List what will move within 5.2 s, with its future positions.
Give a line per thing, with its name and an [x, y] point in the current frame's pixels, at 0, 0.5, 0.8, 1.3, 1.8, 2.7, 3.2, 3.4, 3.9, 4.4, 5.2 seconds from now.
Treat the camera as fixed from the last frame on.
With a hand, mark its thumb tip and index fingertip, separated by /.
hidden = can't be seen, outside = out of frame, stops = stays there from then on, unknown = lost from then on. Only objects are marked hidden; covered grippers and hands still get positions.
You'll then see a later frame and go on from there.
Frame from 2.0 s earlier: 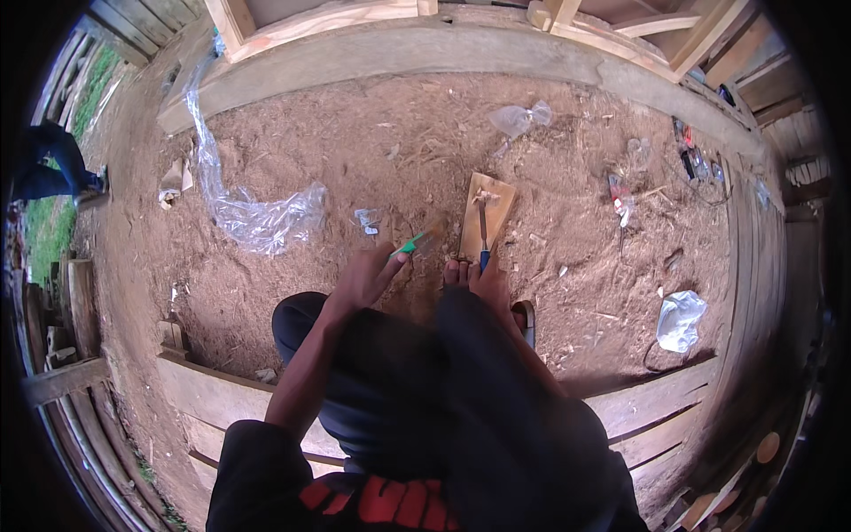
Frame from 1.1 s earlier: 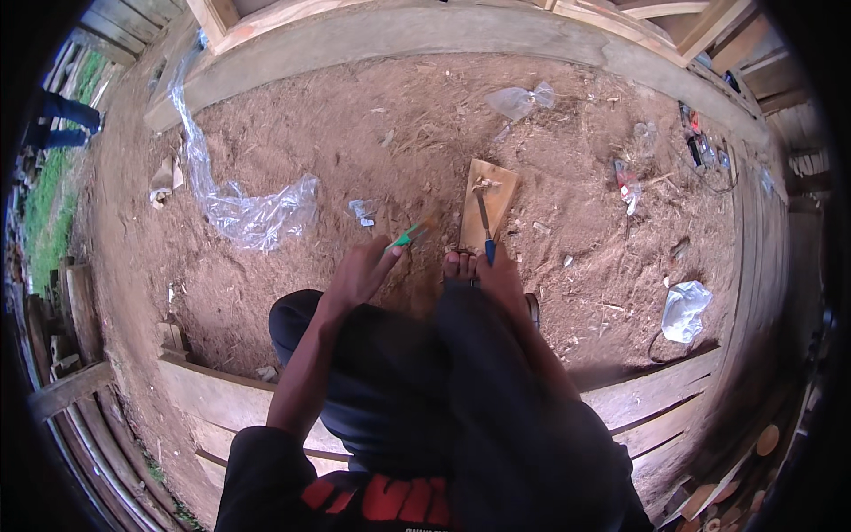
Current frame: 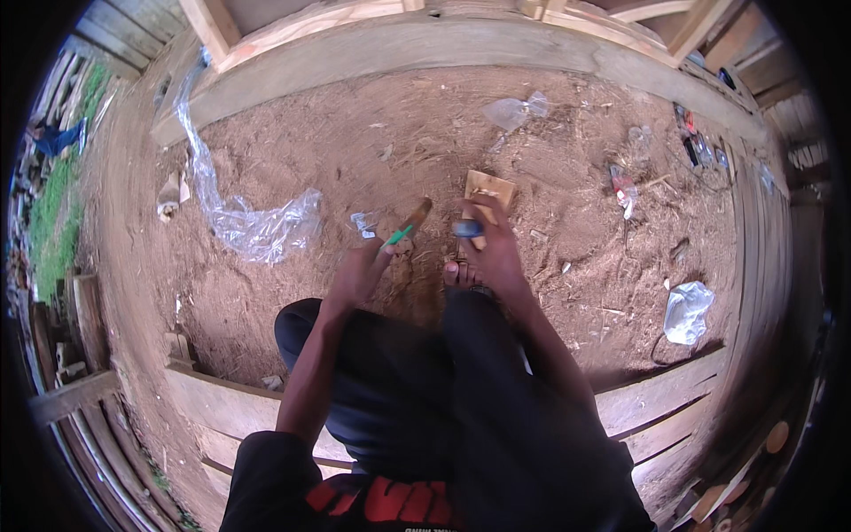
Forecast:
green-handled claw hammer: [396, 237] [317, 214] [338, 236] [370, 271] [396, 259] [342, 261] [350, 260] [352, 259] [352, 261] [353, 260] [344, 220]
blue-handled chisel: [471, 227] [426, 212] [432, 211] [432, 211] [433, 208] [402, 202] [405, 210] [424, 217] [429, 211] [433, 208] [418, 190]
left hand: [392, 248]/[383, 255] [319, 230]/[335, 242] [342, 255]/[359, 259] [382, 288]/[388, 289] [395, 282]/[397, 291] [350, 274]/[366, 282] [356, 272]/[371, 282] [358, 273]/[373, 283] [357, 274]/[373, 283] [357, 273]/[373, 284] [358, 240]/[376, 257]
right hand: [459, 236]/[459, 209] [418, 220]/[415, 197] [423, 217]/[423, 192] [423, 210]/[425, 198] [427, 211]/[424, 196] [395, 210]/[390, 198] [398, 217]/[395, 204] [414, 211]/[410, 196] [418, 201]/[418, 194] [423, 197]/[423, 190] [411, 188]/[412, 179]

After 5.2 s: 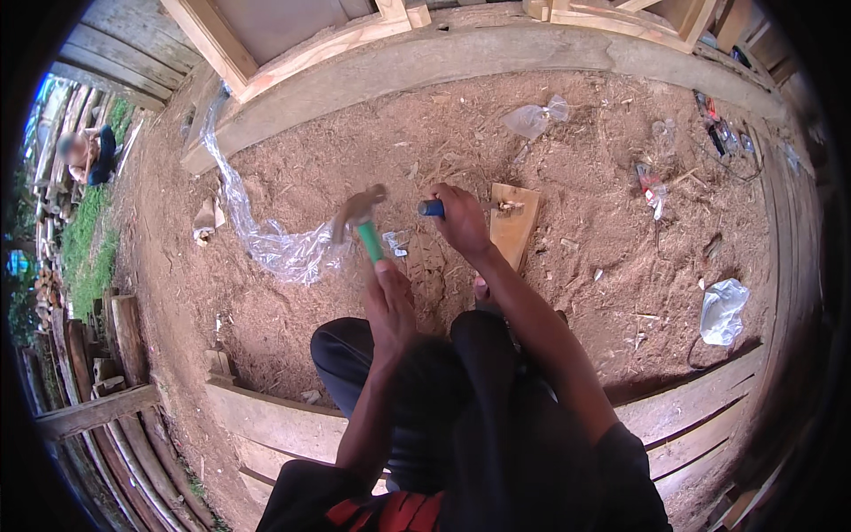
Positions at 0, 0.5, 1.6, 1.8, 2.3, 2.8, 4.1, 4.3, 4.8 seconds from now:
green-handled claw hammer: [371, 243] [343, 264] [387, 235] [387, 237] [382, 235] [359, 225] [367, 246] [341, 246] [370, 270]
blue-handled chisel: [443, 207] [434, 207] [440, 205] [438, 206] [433, 205] [430, 204] [433, 212] [435, 216] [543, 262]
left hand: [385, 262]/[404, 277] [372, 272]/[388, 288] [364, 257]/[378, 273] [379, 249]/[392, 267] [372, 250]/[384, 263] [362, 240]/[375, 255] [385, 253]/[397, 269] [367, 257]/[382, 268] [380, 278]/[386, 293]
right hand: [436, 206]/[436, 197] [431, 209]/[430, 196] [435, 207]/[433, 200] [435, 203]/[434, 197] [433, 204]/[433, 201] [432, 201]/[432, 199] [434, 206]/[434, 203] [434, 216]/[434, 209] [534, 282]/[528, 273]

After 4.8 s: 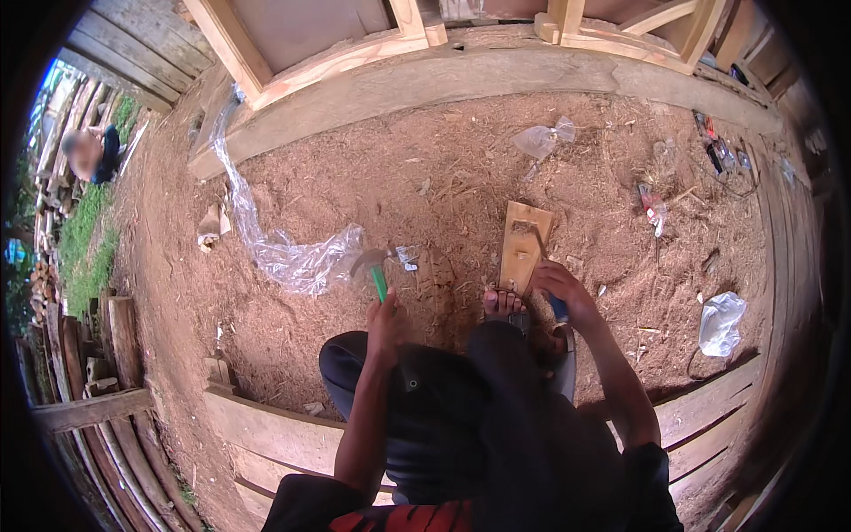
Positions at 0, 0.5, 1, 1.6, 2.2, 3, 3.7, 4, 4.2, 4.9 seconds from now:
green-handled claw hammer: [380, 283] [389, 281] [393, 283] [395, 275] [395, 286] [391, 288] [389, 285] [386, 284] [380, 281] [407, 334]
blue-handled chisel: [549, 277] [538, 275] [512, 249] [527, 232] [529, 247] [492, 303] [509, 291] stops
left hand: [390, 291]/[396, 306] [401, 283]/[405, 304] [410, 282]/[413, 301] [409, 278]/[417, 294] [408, 294]/[410, 303] [403, 293]/[408, 303] [398, 292]/[406, 302] [392, 289]/[400, 303] [379, 294]/[397, 303] [402, 340]/[418, 347]
right hand: [540, 296]/[535, 288] [539, 278]/[538, 264] [528, 248]/[515, 229] [535, 236]/[532, 221] [529, 252]/[531, 238] [484, 299]/[479, 282] [490, 301]/[494, 297] [491, 297]/[499, 288] [494, 302]/[505, 293] [498, 295]/[504, 288]

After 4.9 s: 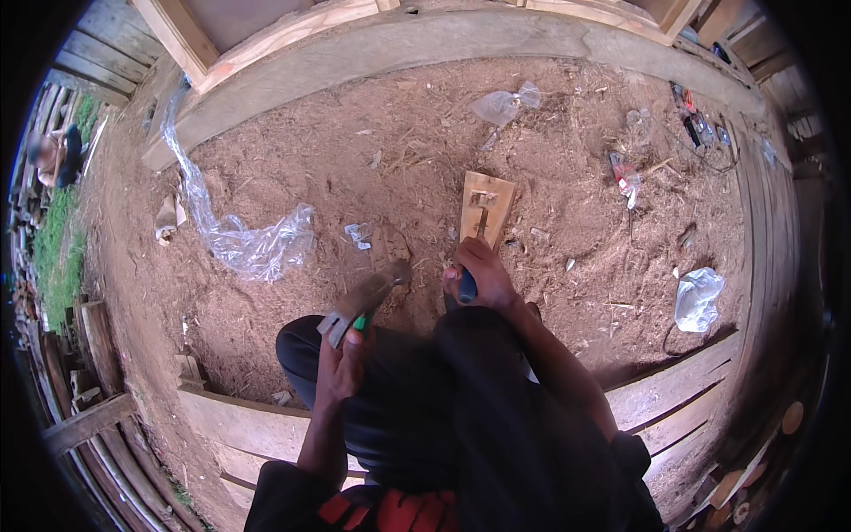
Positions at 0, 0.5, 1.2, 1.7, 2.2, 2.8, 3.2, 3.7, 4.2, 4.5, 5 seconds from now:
green-handled claw hammer: [358, 323] [421, 352] [448, 361] [439, 371] [442, 329] [427, 366] [428, 335] [395, 296] [386, 249] [397, 259] [394, 259]
left hand: [351, 331]/[372, 335] [416, 358]/[395, 344] [440, 360]/[419, 344] [438, 359]/[418, 344] [431, 354]/[408, 338] [428, 359]/[410, 340] [426, 346]/[409, 327] [401, 297]/[393, 292] [391, 267]/[380, 266] [400, 273]/[387, 274] [398, 272]/[386, 274]
right hand: [458, 273]/[463, 266] [457, 272]/[470, 265] [461, 273]/[473, 266] [463, 274]/[474, 267] [464, 273]/[474, 267] [461, 272]/[474, 266] [460, 274]/[473, 266] [453, 298]/[452, 289] [459, 280]/[461, 271] stops

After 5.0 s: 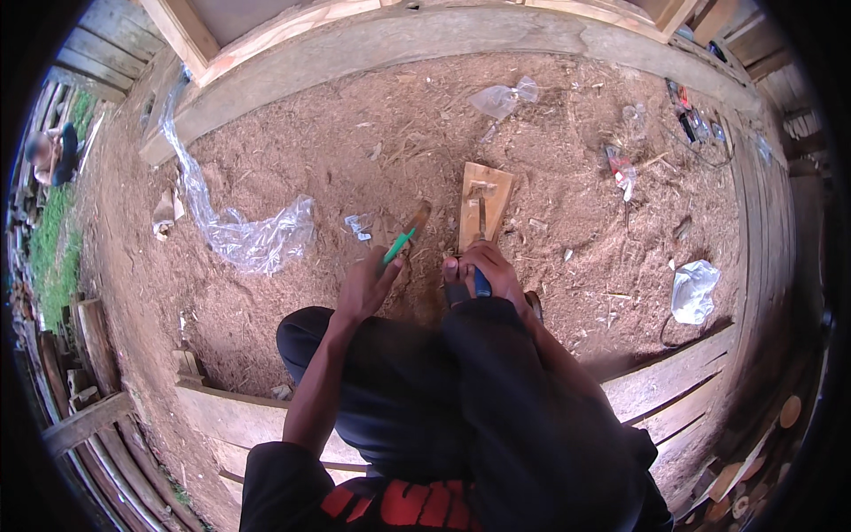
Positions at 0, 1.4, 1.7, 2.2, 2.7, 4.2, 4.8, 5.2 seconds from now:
green-handled claw hammer: [395, 249] [426, 298] [427, 321] [411, 348] [415, 306] [403, 326] [420, 310] [418, 288]
blue-handled chisel: [480, 269] [471, 248] [472, 247] [468, 247] [472, 243] [466, 237] stops
left hand: [400, 262]/[387, 264] [423, 324]/[404, 315] [422, 331]/[405, 322] [418, 336]/[401, 320] [415, 336]/[404, 314] [407, 314]/[397, 298] [411, 324]/[396, 305] [408, 310]/[397, 293]
right hand: [466, 267]/[467, 263] [459, 262]/[461, 246] [459, 259]/[458, 241] [457, 259]/[457, 241] [454, 257]/[459, 238] [453, 242]/[456, 229] stops

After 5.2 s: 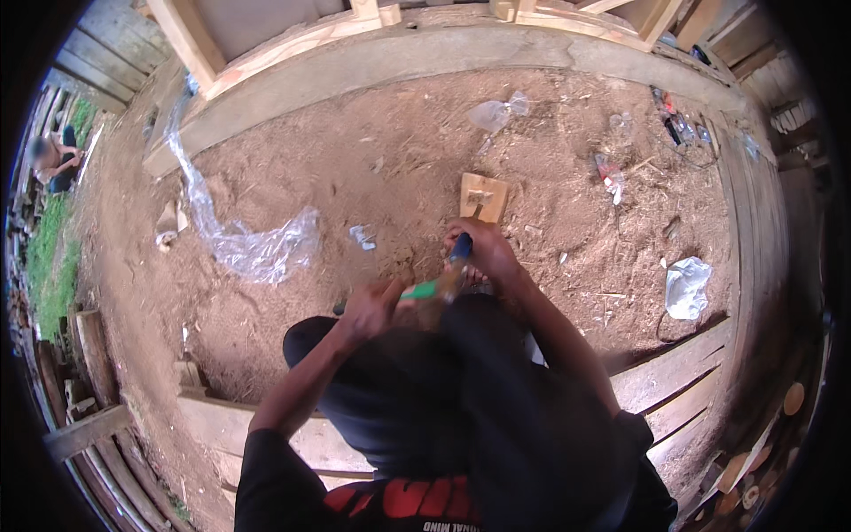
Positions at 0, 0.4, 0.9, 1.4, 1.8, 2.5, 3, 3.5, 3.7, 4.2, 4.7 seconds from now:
green-handled claw hammer: [420, 291] [416, 288] [341, 243] [327, 235] [339, 234] [350, 232] [375, 225] [380, 225] [382, 229] [382, 234] [388, 245]
blue-handled chisel: [464, 242] [464, 240] [454, 247] [439, 255] [438, 260] hidden hidden hidden hidden hidden [473, 242]
left hand: [412, 312]/[400, 297] [410, 309]/[396, 295] [345, 257]/[353, 275] [326, 246]/[343, 269] [335, 245]/[349, 272] [365, 243]/[360, 248] [388, 246]/[377, 247] [391, 249]/[379, 248] [393, 252]/[381, 248] [392, 255]/[383, 253] [383, 261]/[379, 261]
right hand: [452, 244]/[453, 231] [452, 246]/[452, 232] [434, 256]/[439, 239] [423, 268]/[427, 259] [425, 276]/[423, 264] [447, 274]/[448, 266] [455, 270]/[457, 264] [457, 267]/[458, 261] [457, 269]/[457, 262] [452, 273]/[452, 267] [449, 263]/[465, 250]

